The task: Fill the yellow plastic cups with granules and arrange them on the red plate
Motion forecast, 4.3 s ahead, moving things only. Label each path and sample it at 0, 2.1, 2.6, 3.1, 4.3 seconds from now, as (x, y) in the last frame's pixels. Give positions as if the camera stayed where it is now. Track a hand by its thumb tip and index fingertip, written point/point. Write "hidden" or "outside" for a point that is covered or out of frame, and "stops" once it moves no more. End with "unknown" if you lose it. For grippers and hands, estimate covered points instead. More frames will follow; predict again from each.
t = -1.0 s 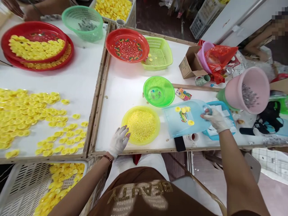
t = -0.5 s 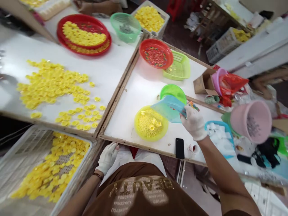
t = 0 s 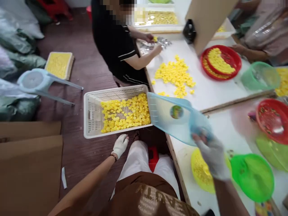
translucent blue plastic scoop: (178, 117) (160, 128) (258, 185) (239, 167) (235, 161)
bunch of yellow plastic cups: hidden (167, 130) (258, 185) (238, 171) (233, 169)
right hand: (195, 136)/(201, 143) (198, 147)/(203, 148) outside (283, 198)/outside (268, 196)/(263, 196)

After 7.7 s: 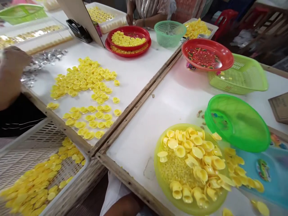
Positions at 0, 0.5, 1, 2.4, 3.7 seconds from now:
small yellow plastic cup: hidden outside outside (184, 186) (191, 202)

